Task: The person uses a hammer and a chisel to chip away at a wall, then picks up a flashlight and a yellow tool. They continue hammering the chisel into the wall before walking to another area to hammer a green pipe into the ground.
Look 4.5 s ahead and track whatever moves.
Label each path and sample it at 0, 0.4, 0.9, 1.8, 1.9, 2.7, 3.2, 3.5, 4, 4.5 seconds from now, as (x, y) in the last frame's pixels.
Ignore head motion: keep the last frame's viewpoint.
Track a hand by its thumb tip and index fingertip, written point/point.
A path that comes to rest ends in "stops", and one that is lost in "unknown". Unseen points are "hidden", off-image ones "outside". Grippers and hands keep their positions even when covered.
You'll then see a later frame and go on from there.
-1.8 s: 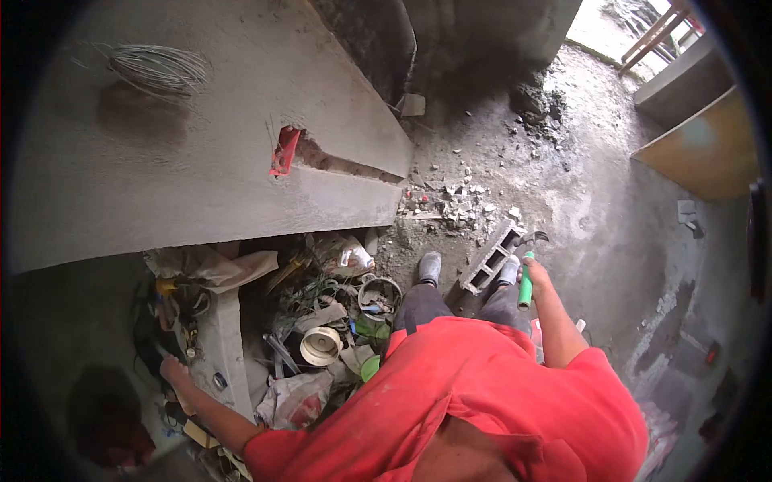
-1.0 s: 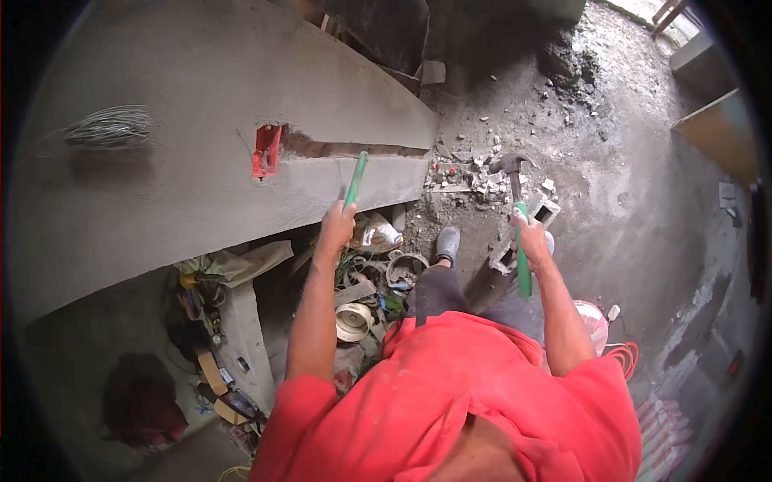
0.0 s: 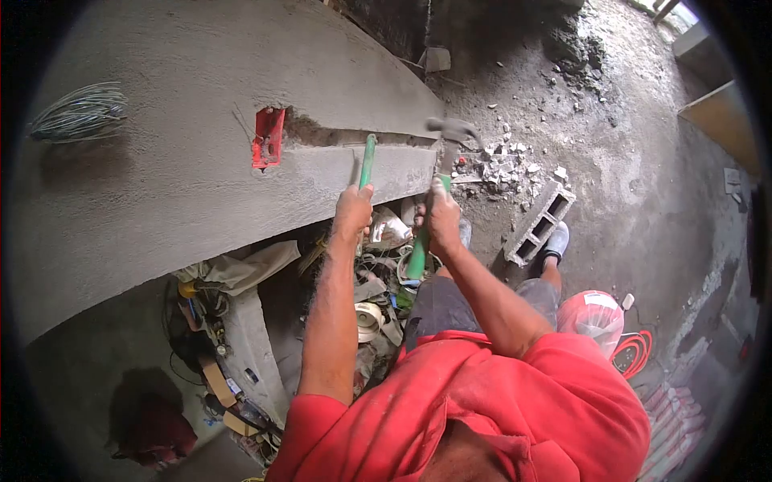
claw hammer with green handle: (439, 194) (456, 187) (410, 200) (480, 187) (471, 180) (445, 175) (462, 193) (488, 206) (494, 178) (457, 171)
green pipe-handled chisel: (363, 184) (366, 184) (368, 187) (366, 173) (367, 173) (366, 177) (375, 199) (379, 180) (362, 176) (368, 174)
left hand: (370, 183)/(369, 194) (374, 182)/(372, 193) (378, 183)/(374, 191) (370, 170)/(367, 183) (370, 169)/(367, 182) (372, 170)/(369, 185) (381, 203)/(369, 202) (385, 180)/(379, 184) (368, 173)/(359, 179) (376, 174)/(364, 177)
right hand: (429, 178)/(419, 197) (442, 172)/(430, 187) (415, 181)/(411, 201) (476, 171)/(468, 189) (461, 166)/(453, 184) (431, 163)/(425, 180) (456, 177)/(452, 190) (482, 193)/(479, 205) (486, 166)/(481, 179) (439, 164)/(435, 178)

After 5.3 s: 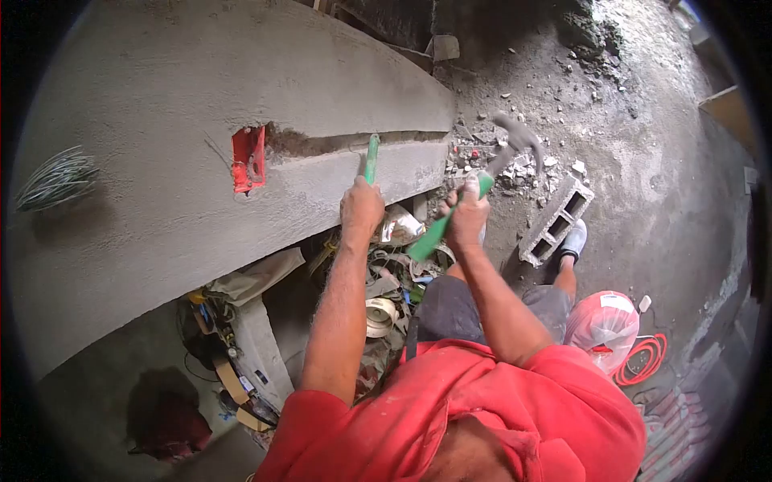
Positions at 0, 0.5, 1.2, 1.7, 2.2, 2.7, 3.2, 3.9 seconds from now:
claw hammer with green handle: (478, 190) (463, 201) (469, 183) (453, 193) (470, 194) (422, 197) (435, 188) (553, 225)
green pipe-handled chisel: (369, 182) (387, 192) (378, 193) (378, 192) (361, 194) (378, 192) (368, 195) (380, 187)
left hand: (376, 182)/(364, 185) (389, 178)/(384, 181) (388, 176)/(386, 185) (387, 177)/(386, 186) (368, 179)/(370, 187) (386, 175)/(385, 182) (376, 179)/(377, 188) (387, 175)/(386, 188)
right hand: (445, 179)/(440, 194) (456, 186)/(454, 202) (461, 166)/(453, 178) (451, 177)/(440, 190) (468, 175)/(460, 191) (420, 176)/(414, 194) (433, 166)/(425, 193) (560, 203)/(547, 215)

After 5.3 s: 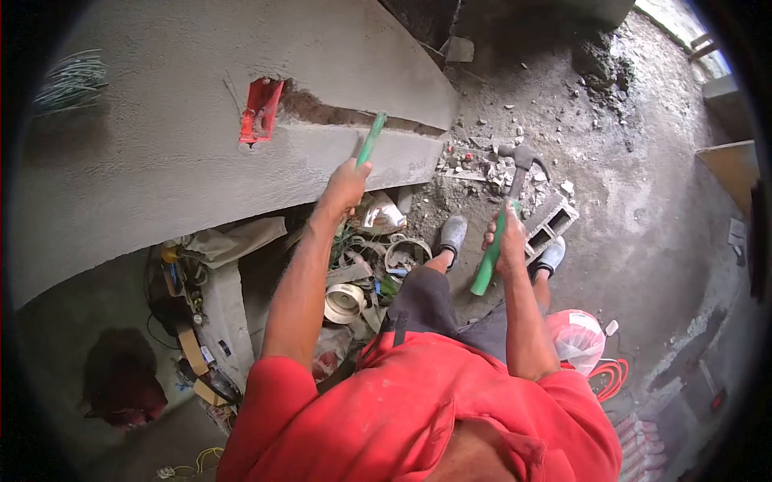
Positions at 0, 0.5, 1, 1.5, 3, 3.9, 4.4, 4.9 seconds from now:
claw hammer with green handle: (507, 214) (481, 187) (476, 177) (554, 265) (627, 270) (572, 108) (450, 44) (439, 76)
green pipe-handled chisel: (361, 164) (360, 167) (372, 178) (282, 332) hidden hidden hidden hidden
steel chisel with yellow hand guard: (172, 254) (172, 254) (172, 254) (172, 254) (167, 313) (276, 135) (290, 129) (314, 124)
left hand: (368, 161)/(364, 174) (373, 156)/(368, 171) (381, 171)/(377, 185) (286, 331)/(288, 334) (160, 311)/(161, 301) (300, 117)/(280, 118) (316, 119)/(301, 114) (331, 100)/(304, 105)
right hand: (510, 201)/(496, 216) (482, 173)/(463, 183) (474, 165)/(460, 179) (541, 254)/(547, 266) (618, 260)/(623, 274) (562, 107)/(580, 131) (451, 80)/(454, 51) (454, 101)/(450, 84)

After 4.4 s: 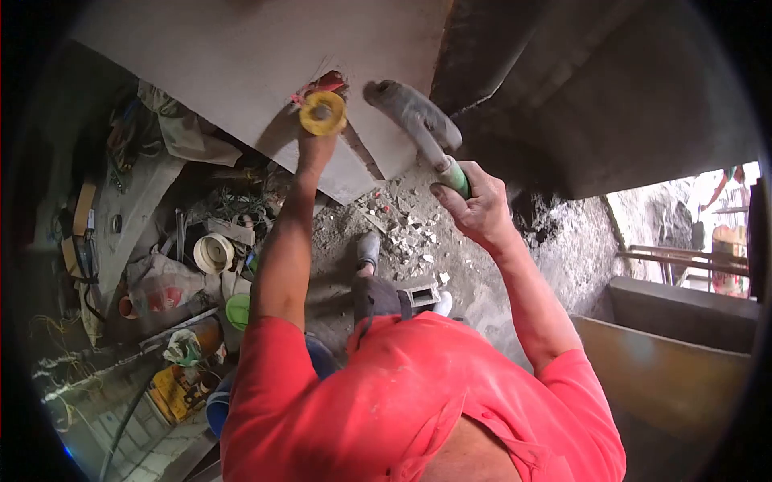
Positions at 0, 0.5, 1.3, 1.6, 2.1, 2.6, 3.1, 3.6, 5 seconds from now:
claw hammer with green handle: (449, 172) (426, 165) (467, 157) (439, 114) (437, 98) (438, 172) (487, 222) (492, 192) (377, 122)
steel chisel with yellow hand guard: (321, 116) (341, 131) (340, 118) (339, 118) (342, 116) (385, 208) (326, 145) (321, 113) (321, 108)
left hand: (340, 123)/(335, 112) (366, 130)/(351, 118) (352, 112)/(340, 106) (348, 109)/(335, 103) (350, 110)/(337, 104) (397, 207)/(391, 197) (348, 150)/(343, 139) (339, 112)/(331, 106) (340, 110)/(335, 97)
right hand: (437, 187)/(447, 174) (422, 183)/(427, 173) (416, 159)/(417, 154) (417, 131)/(417, 128) (413, 114)/(418, 118) (424, 181)/(436, 181) (476, 219)/(481, 231) (482, 191)/(484, 203) (380, 121)/(387, 109)

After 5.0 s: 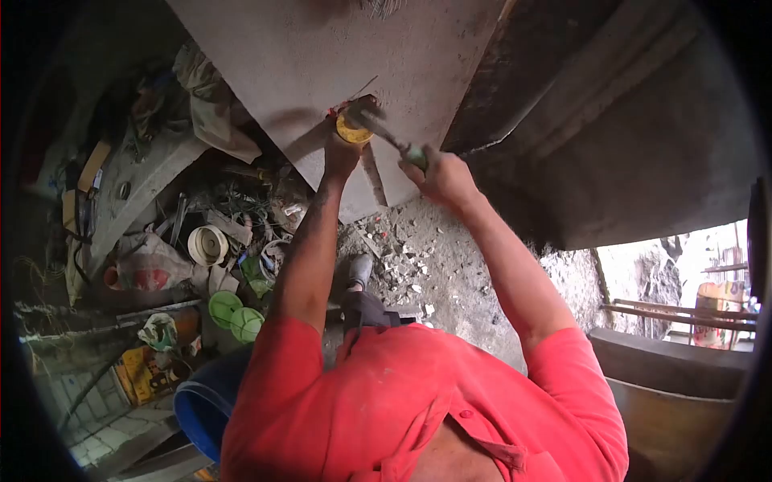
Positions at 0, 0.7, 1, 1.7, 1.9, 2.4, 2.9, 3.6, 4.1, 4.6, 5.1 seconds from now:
claw hammer with green handle: (405, 149) (413, 98) (417, 147) (418, 115) (466, 158) (507, 217) (496, 224) (506, 198) (492, 222) (477, 259) (477, 247)
steel chisel with yellow hand guard: (352, 127) (355, 125) (355, 127) (378, 178) (388, 199) (390, 124) (415, 161) (399, 155) (335, 142) (333, 137) (366, 162)
left hand: (369, 132)/(367, 119) (371, 128)/(363, 115) (372, 125)/(363, 109) (393, 185)/(387, 169) (399, 203)/(393, 193) (409, 135)/(407, 123) (419, 157)/(420, 152) (406, 160)/(409, 146) (347, 139)/(341, 130) (351, 133)/(341, 128) (383, 160)/(373, 147)
right hand: (409, 149)/(415, 140) (402, 121)/(421, 125) (420, 161)/(434, 151) (411, 133)/(426, 136) (455, 172)/(467, 175) (499, 224)/(502, 233) (485, 215)/(471, 220) (493, 197)/(486, 205) (481, 218)/(480, 224) (471, 253)/(471, 271) (468, 246)/(470, 256)

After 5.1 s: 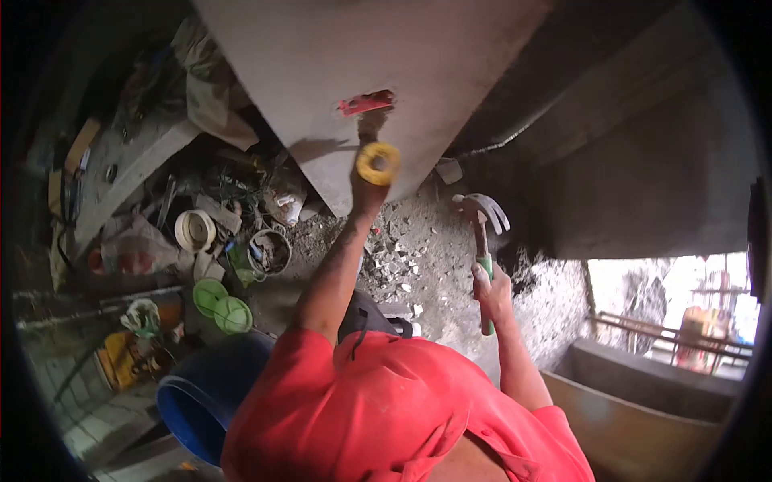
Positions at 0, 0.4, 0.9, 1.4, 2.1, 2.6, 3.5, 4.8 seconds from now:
claw hammer with green handle: (484, 263) (474, 266) (437, 263) (476, 237) (458, 96) (467, 98) (503, 87) (453, 191)
steel chisel with yellow hand guard: (375, 163) (383, 187) (377, 205) (380, 143) (374, 119) (375, 118) (374, 118) (382, 161)
left hand: (394, 162)/(384, 147) (405, 190)/(391, 170) (393, 214)/(383, 190) (398, 143)/(392, 129) (396, 125)/(388, 113) (394, 123)/(385, 104) (393, 124)/(385, 109) (396, 168)/(396, 157)
right hand: (475, 262)/(475, 270) (463, 271)/(468, 272) (435, 273)/(446, 267) (468, 247)/(478, 240) (450, 135)/(465, 135) (452, 123)/(456, 128) (474, 111)/(487, 106) (447, 204)/(459, 211)

